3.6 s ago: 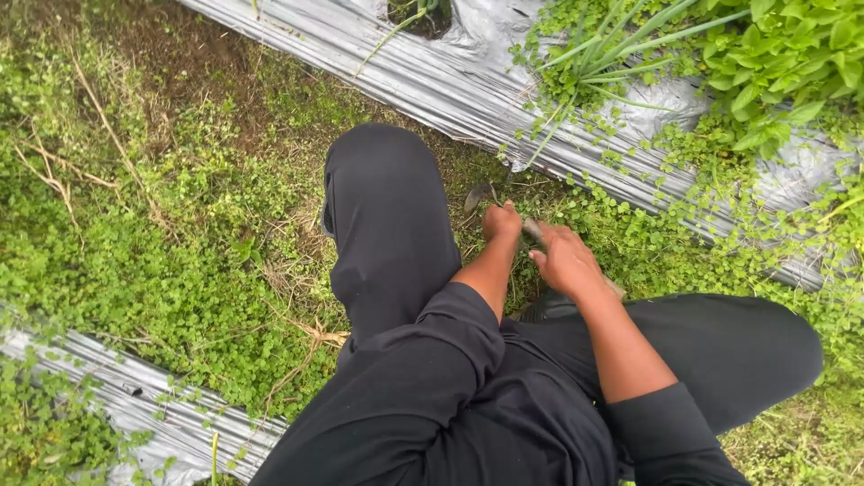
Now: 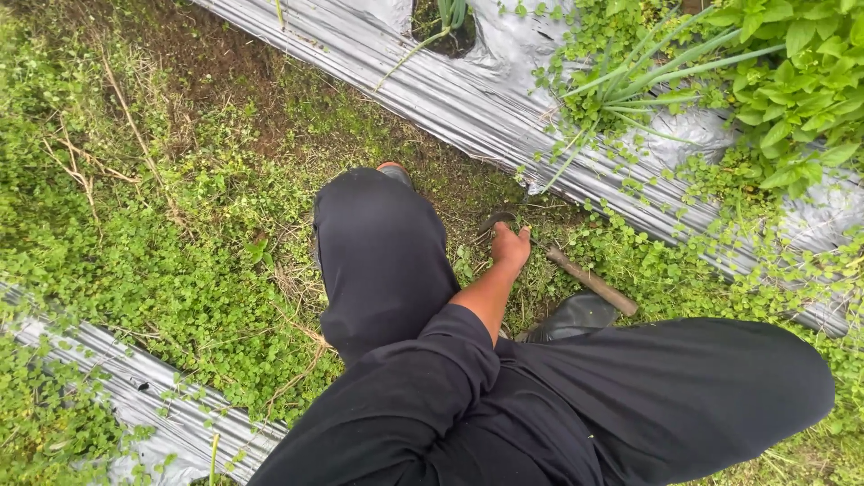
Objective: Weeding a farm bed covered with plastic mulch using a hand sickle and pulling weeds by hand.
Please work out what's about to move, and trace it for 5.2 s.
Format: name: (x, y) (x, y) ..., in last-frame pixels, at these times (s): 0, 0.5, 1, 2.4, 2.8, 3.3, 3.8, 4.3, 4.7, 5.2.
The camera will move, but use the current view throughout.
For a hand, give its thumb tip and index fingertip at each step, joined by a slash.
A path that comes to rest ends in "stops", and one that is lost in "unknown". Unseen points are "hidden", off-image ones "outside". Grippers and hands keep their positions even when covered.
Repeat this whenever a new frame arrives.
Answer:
hand sickle with wooden handle: (553, 254) (553, 254) (553, 254) (553, 254) (573, 251) (537, 254) (536, 239) (540, 248) (545, 254) (548, 238)
left hand: (527, 229)/(507, 228) (519, 227)/(495, 222) (488, 224)/(485, 230) (457, 226)/(459, 237) (489, 241)/(484, 234) (477, 244)/(469, 232) (473, 242)/(464, 233) (513, 236)/(500, 233) (541, 240)/(524, 228) (534, 207)/(528, 198)

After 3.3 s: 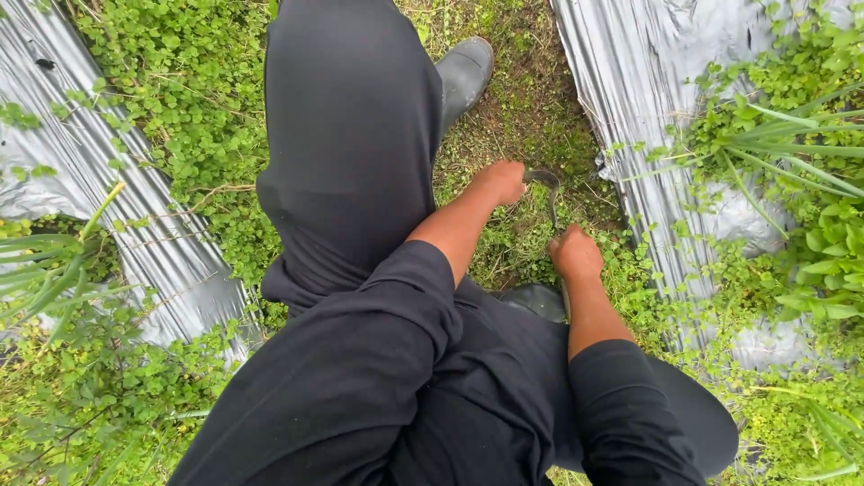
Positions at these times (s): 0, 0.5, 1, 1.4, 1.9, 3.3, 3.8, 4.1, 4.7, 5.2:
hand sickle with wooden handle: (555, 232) (555, 219) (564, 230) (571, 238) (591, 226) (576, 190) (575, 204) (587, 195) (588, 192) (576, 198)
left hand: (525, 187)/(519, 171) (522, 182)/(514, 168) (555, 203)/(539, 192) (591, 223)/(576, 202) (618, 190)/(612, 178) (537, 185)/(536, 187) (530, 195)/(529, 201) (525, 185)/(522, 178) (533, 175)/(527, 180) (529, 183)/(530, 190)
right hand: (551, 244)/(571, 238) (552, 228)/(558, 225) (557, 233)/(564, 236) (556, 244)/(569, 246) (576, 240)/(592, 243) (565, 197)/(586, 207) (569, 218)/(588, 223) (577, 209)/(599, 216) (579, 200)/(597, 208) (569, 212)/(588, 215)

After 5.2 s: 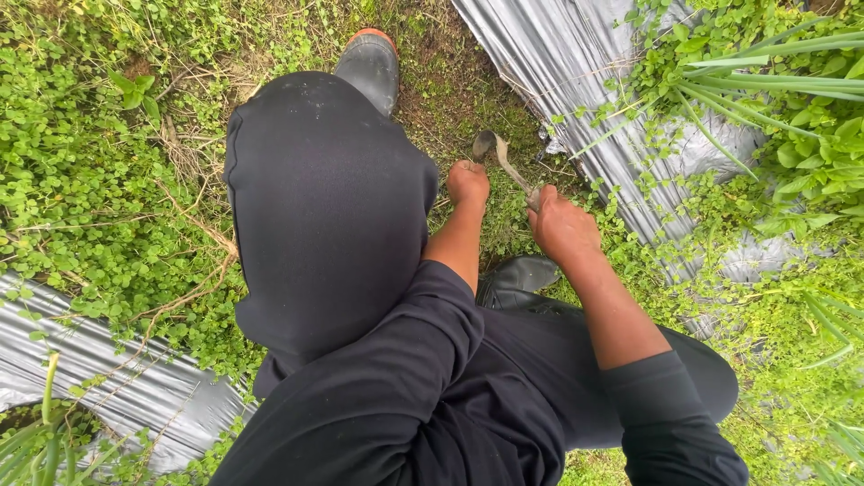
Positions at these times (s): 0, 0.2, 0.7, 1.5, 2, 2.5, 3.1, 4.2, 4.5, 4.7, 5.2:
hand sickle with wooden handle: (529, 193) (543, 192) (539, 198) (538, 205) (541, 209) (561, 204) (564, 202) (565, 206) (554, 210) (544, 213) (542, 213)
left hand: (480, 169)/(483, 174) (465, 176)/(471, 187) (496, 171)/(488, 174) (499, 178)/(491, 178) (503, 191)/(498, 190) (504, 169)/(492, 171) (508, 178)/(505, 176) (513, 205)/(517, 203) (498, 178)/(475, 180) (501, 190)/(487, 189) (499, 194)/(491, 193)
right hand: (525, 216)/(546, 211) (533, 214)/(556, 212) (533, 220)/(555, 219) (541, 229)/(560, 226) (549, 229)/(561, 229) (556, 227)/(575, 226) (558, 222)/(578, 223) (555, 224)/(578, 226) (553, 228)/(569, 231) (544, 236)/(561, 234) (537, 232)/(559, 231)

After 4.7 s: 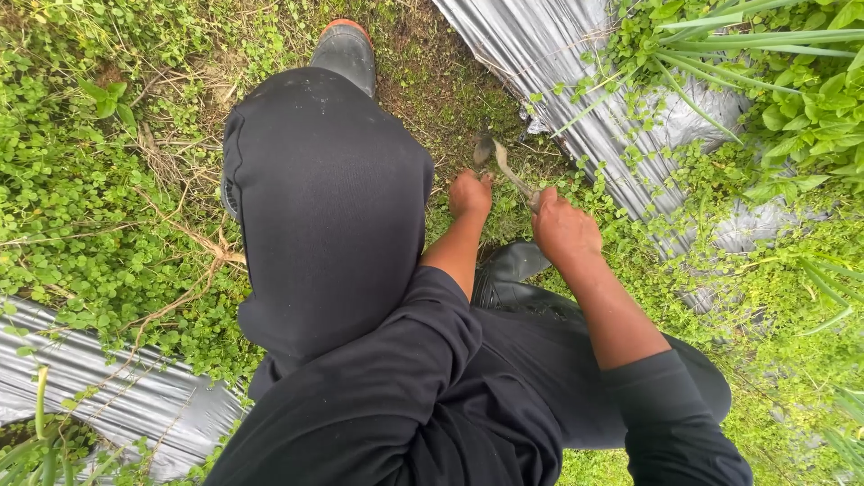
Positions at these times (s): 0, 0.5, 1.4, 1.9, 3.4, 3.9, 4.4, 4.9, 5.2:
hand sickle with wooden handle: (531, 196) (529, 196) (521, 193) (523, 190) (512, 197) (510, 196) (518, 199) (528, 204) (529, 207)
left hand: (488, 177)/(475, 178) (487, 182)/(480, 181) (480, 188)/(475, 188) (475, 172)/(452, 179) (456, 187)/(456, 194) (460, 191)/(462, 194) (455, 195)/(448, 192) (488, 174)/(484, 184) (488, 187)/(483, 187)
right hand: (532, 218)/(549, 215) (525, 215)/(546, 213) (523, 219)/(539, 212) (524, 210)/(541, 204) (514, 220)/(529, 211) (515, 219)/(526, 211) (516, 222)/(532, 214) (526, 227)/(546, 214) (529, 226)/(546, 210)

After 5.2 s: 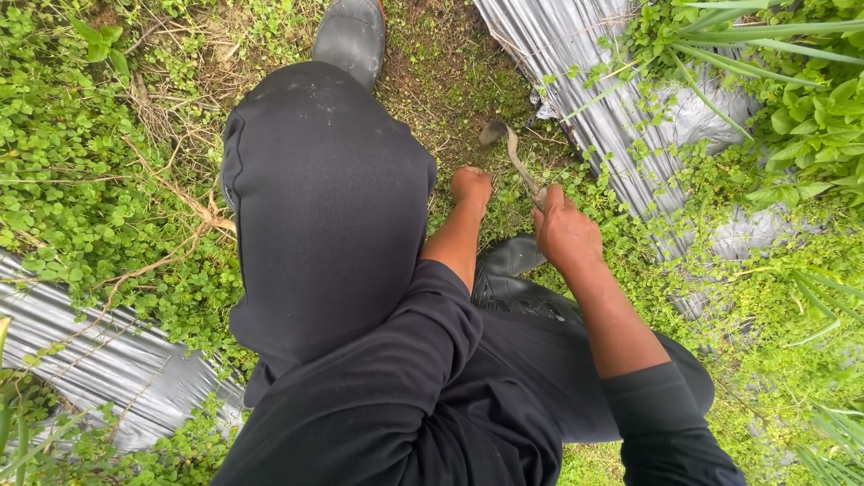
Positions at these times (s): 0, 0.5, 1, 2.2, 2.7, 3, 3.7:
left hand: (492, 176)/(487, 176) (500, 165)/(481, 166) (496, 175)/(489, 174) (485, 189)/(482, 199) (487, 195)/(482, 197) (484, 197)/(488, 201) (478, 197)/(483, 209)
right hand: (535, 213)/(553, 198) (534, 210)/(554, 194) (537, 219)/(554, 202) (538, 222)/(555, 213) (524, 211)/(543, 199) (528, 210)/(547, 196) (517, 214)/(537, 200)

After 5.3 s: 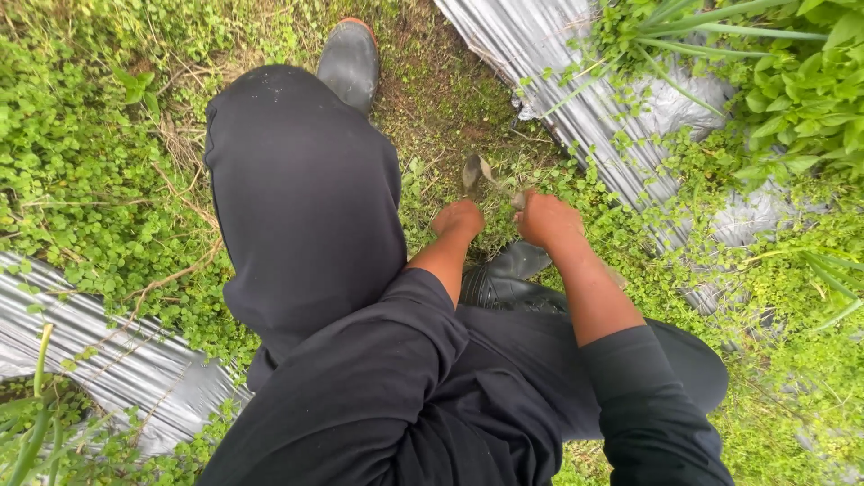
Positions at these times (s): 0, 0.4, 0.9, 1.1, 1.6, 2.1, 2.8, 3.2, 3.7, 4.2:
hand sickle with wooden handle: (514, 197) (572, 213) (751, 462) (777, 425) (837, 341) (800, 294) (721, 286) (679, 272) (678, 265) (670, 262)
left hand: (473, 217)/(470, 228) (483, 204)/(470, 207) (504, 203)/(494, 201) (513, 192)/(503, 197) (547, 173)/(536, 165) (591, 191)/(584, 149) (606, 216)/(607, 186) (580, 173)/(576, 172) (573, 170)/(564, 165) (567, 194)/(558, 187)
right hand: (514, 219)/(530, 205) (573, 239)/(588, 227) outside unknown

